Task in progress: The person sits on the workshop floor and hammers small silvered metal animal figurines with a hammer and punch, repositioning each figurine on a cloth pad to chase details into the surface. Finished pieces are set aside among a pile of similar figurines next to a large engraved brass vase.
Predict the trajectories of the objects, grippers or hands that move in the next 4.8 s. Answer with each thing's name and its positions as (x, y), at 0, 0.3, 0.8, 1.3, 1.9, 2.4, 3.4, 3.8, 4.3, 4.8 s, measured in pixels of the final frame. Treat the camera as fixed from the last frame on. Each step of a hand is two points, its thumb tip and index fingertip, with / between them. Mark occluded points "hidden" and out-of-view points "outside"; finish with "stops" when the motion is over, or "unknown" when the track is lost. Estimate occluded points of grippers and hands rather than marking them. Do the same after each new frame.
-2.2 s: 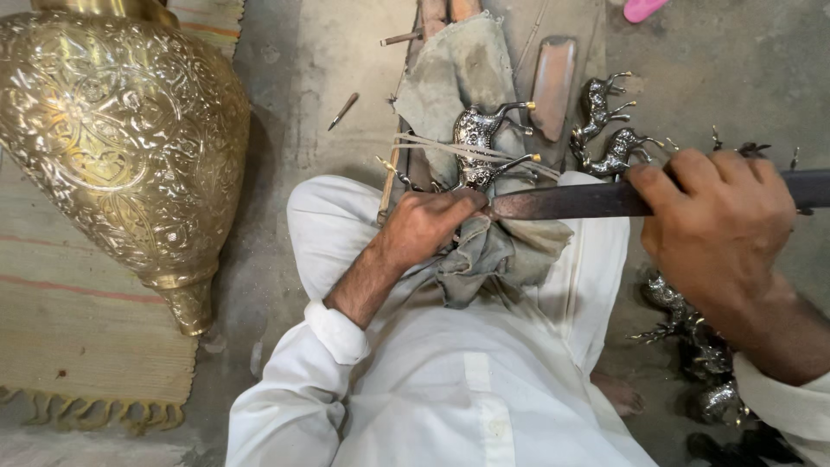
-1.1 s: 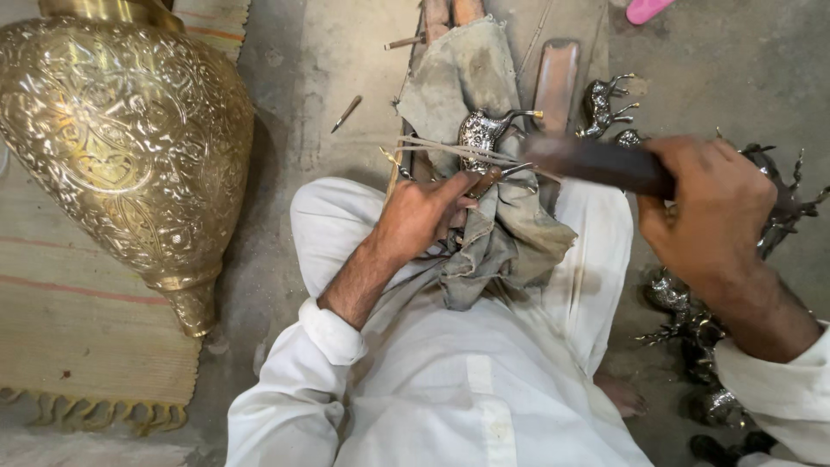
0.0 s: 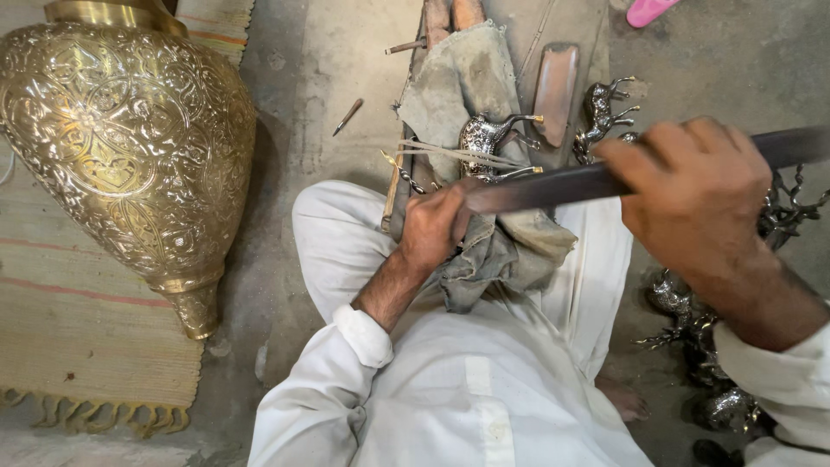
long dark wooden mallet stick: (655, 173) (662, 151) (672, 136) (662, 128) (659, 140) (658, 147) (654, 148) (676, 185) hidden hidden
small metal chasing punch: (463, 208) (477, 184) (481, 176) (486, 170) (487, 173) (485, 180) (478, 196) (362, 176) (386, 176) (399, 170)
grey cord loop: (464, 154) (464, 154) (464, 154) (464, 154) (464, 154) (464, 154) (464, 154) (464, 154) (464, 154) (477, 169)
left hand: (467, 201)/(475, 177) (473, 192)/(478, 174) (480, 192)/(481, 166) (465, 204)/(476, 170) (487, 196)/(479, 173) (472, 209)/(475, 180) (451, 221)/(478, 188) (373, 181)/(374, 180) (412, 173)/(413, 171) (440, 181)/(422, 164)
right hand: (627, 176)/(610, 150) (654, 164)/(622, 128) (655, 159)/(629, 114) (628, 151)/(647, 112) (643, 160)/(630, 123) (637, 168)/(626, 130) (634, 168)/(637, 138) (635, 192)/(658, 177) (636, 231)/(638, 225) (554, 154)/(551, 177)

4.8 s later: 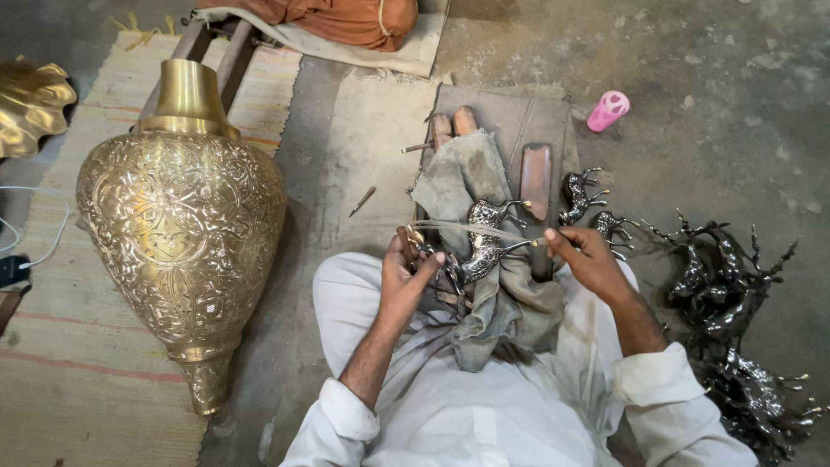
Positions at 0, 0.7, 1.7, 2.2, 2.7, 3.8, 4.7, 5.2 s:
small metal chasing punch: (406, 245) (513, 338) (454, 240) (446, 267) (449, 246) (432, 251) (429, 197) (486, 218)
silvered deer figurine: (484, 235) (492, 238) (497, 237) (496, 239) (492, 220) (489, 218) (495, 212) (495, 212)
grey cord loop: (477, 230) (482, 235) (494, 249) (484, 275) (481, 258) (475, 253) (502, 259) (502, 259)
left hand: (441, 254)/(426, 240) (502, 315)/(531, 295) (461, 248)/(456, 241) (462, 286)/(450, 261) (461, 271)/(448, 243) (456, 280)/(435, 240) (448, 224)/(441, 204) (472, 232)/(496, 212)
right hand: (538, 230)/(538, 250) (529, 254)/(536, 262) (496, 293)/(532, 244) (489, 305)/(507, 267) (487, 284)/(502, 258) (489, 297)/(494, 266) (582, 349)/(596, 346) (618, 299)/(623, 283)

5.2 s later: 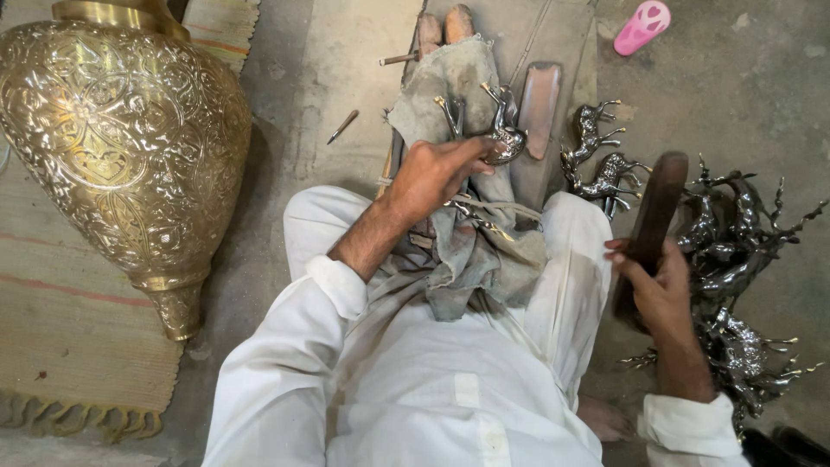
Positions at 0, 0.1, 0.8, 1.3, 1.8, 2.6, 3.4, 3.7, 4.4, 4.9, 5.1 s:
long dark wooden mallet stick: (651, 236) (663, 223) (667, 193) (663, 162) (659, 151) (646, 118) (637, 108) (635, 86) (619, 89) (588, 102) (614, 88)
small metal chasing punch: (482, 153) (487, 155) (487, 166) (487, 163) (478, 154) (467, 158) (464, 148) (458, 142) (436, 153) (446, 147) (451, 151)
left hand: (465, 168)/(494, 146) (466, 167)/(495, 144) (469, 177)/(489, 164) (461, 169)/(482, 155) (468, 167)/(478, 146) (455, 171)/(472, 146) (464, 165)/(461, 139) (463, 161)/(452, 138) (455, 160)/(436, 152) (462, 166)/(441, 153) (462, 167)/(444, 151)
right hand: (619, 252)/(627, 235) (627, 223)/(660, 204) (655, 193)/(640, 160) (651, 182)/(648, 136) (654, 163)/(643, 127) (631, 139)/(640, 101) (625, 133)/(612, 74) (618, 112)/(610, 55) (602, 117)/(589, 67) (570, 126)/(561, 79) (586, 117)/(564, 66)

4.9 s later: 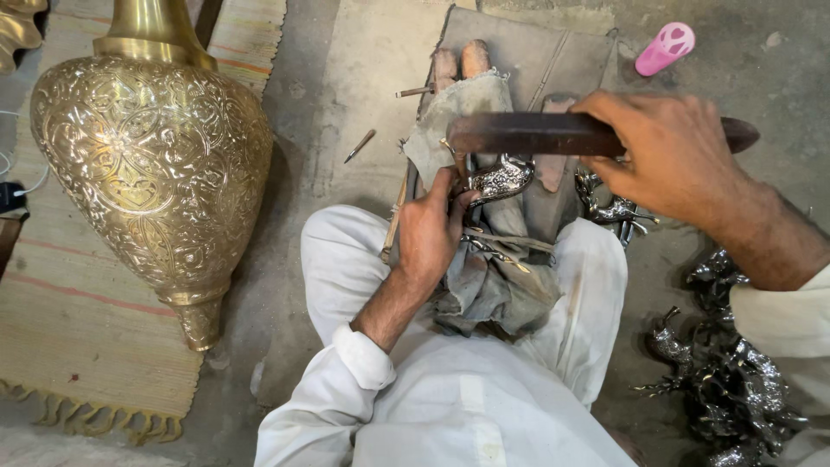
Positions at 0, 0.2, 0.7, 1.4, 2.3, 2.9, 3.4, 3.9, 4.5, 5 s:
long dark wooden mallet stick: (604, 135) (632, 124) (626, 115) (625, 113) (637, 126) (562, 211) (534, 233) (572, 211) (639, 156) (643, 159)
small metal chasing punch: (460, 173) (465, 176) (462, 168) (469, 177) (468, 180) (430, 206) (438, 237) (470, 168) (487, 181) (487, 186)
grey cord loop: (501, 239) (501, 239) (501, 239) (501, 239) (501, 239) (501, 239) (476, 242) (495, 245) stops
left hand: (475, 191)/(455, 178) (475, 192)/(458, 176) (475, 191)/(458, 174) (479, 199)/(461, 185) (478, 202)/(461, 185) (435, 240)/(428, 220) (432, 262)/(431, 239) (478, 202)/(470, 179) (487, 209)/(478, 184) (488, 213)/(482, 185)
right hand: (585, 158)/(577, 112) (602, 151)/(580, 101) (613, 142)/(602, 96) (615, 142)/(603, 100) (616, 141)/(594, 98) (532, 246)/(542, 210) (507, 266)/(512, 242) (559, 235)/(549, 213) (624, 179)/(610, 137) (630, 179)/(615, 137)

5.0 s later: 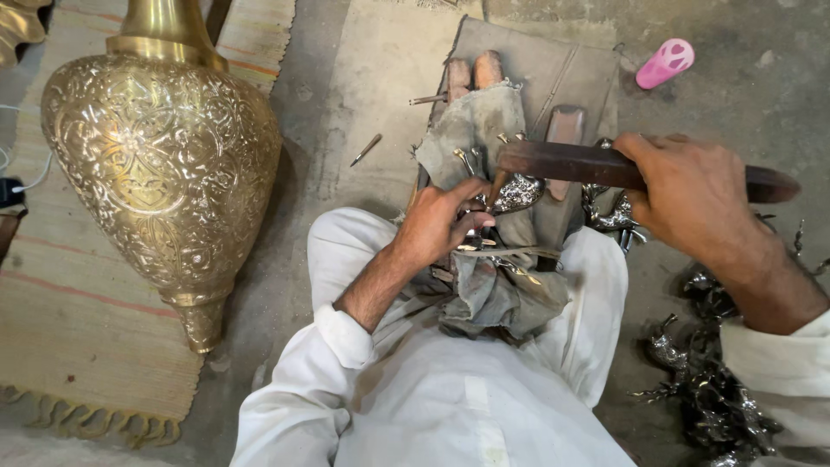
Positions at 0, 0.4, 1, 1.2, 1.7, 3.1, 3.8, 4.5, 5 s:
long dark wooden mallet stick: (646, 171) (646, 163) (654, 182) (648, 169) (648, 189) (646, 181) (646, 206) (674, 240) (680, 235)
small metal chasing punch: (494, 193) (496, 193) (493, 203) (494, 202) (488, 203) (490, 206) (455, 199) (511, 205) (511, 202)
left hand: (495, 220)/(489, 193) (492, 221)/(489, 192) (486, 226)/(488, 198) (483, 226)/(487, 200) (477, 226)/(485, 199) (480, 228)/(489, 194) (471, 208)/(461, 188) (500, 213)/(523, 201) (494, 208)/(516, 197)
right hand: (633, 190)/(619, 150) (633, 182)/(639, 153) (638, 193)/(629, 159) (628, 184)/(640, 156) (635, 209)/(626, 169) (634, 200)/(638, 163) (632, 223)/(622, 187) (658, 234)/(660, 220) (670, 249)/(664, 220)

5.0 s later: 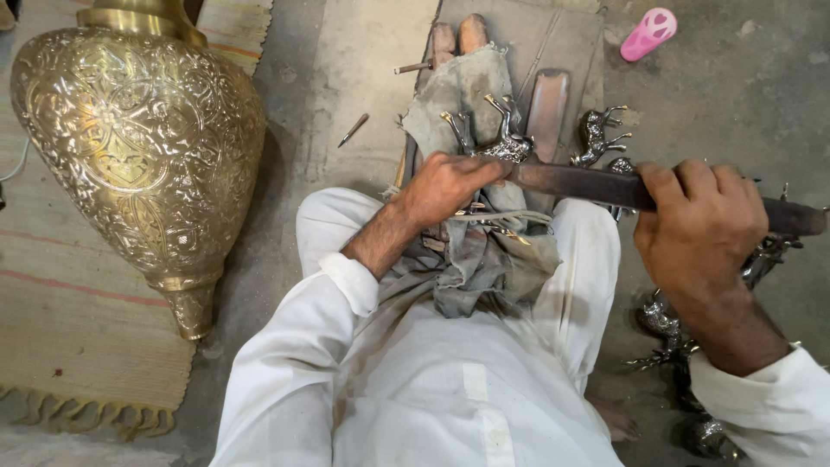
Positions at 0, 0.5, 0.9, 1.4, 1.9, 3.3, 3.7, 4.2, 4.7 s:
long dark wooden mallet stick: (668, 196) (669, 183) (673, 162) (667, 148) (653, 141) (592, 90) (602, 78) (614, 84) (623, 95)
small metal chasing punch: (501, 173) (492, 166) (489, 161) (483, 156) (484, 160) (450, 161) (448, 158) (454, 158) (460, 162)
left hand: (483, 180)/(505, 167) (475, 176)/(500, 160) (486, 174)/(493, 155) (487, 172)/(487, 150) (460, 176)/(485, 152) (465, 177)/(447, 158) (459, 181)/(446, 159) (466, 182)/(451, 159) (468, 186)/(456, 162)
right hand: (658, 211)/(651, 181) (656, 200)/(643, 163) (658, 174)/(644, 142) (662, 162)/(646, 132) (640, 157)/(634, 122) (587, 116)/(574, 73) (584, 103)/(571, 57) (593, 109)/(576, 70) (603, 121)/(589, 80)

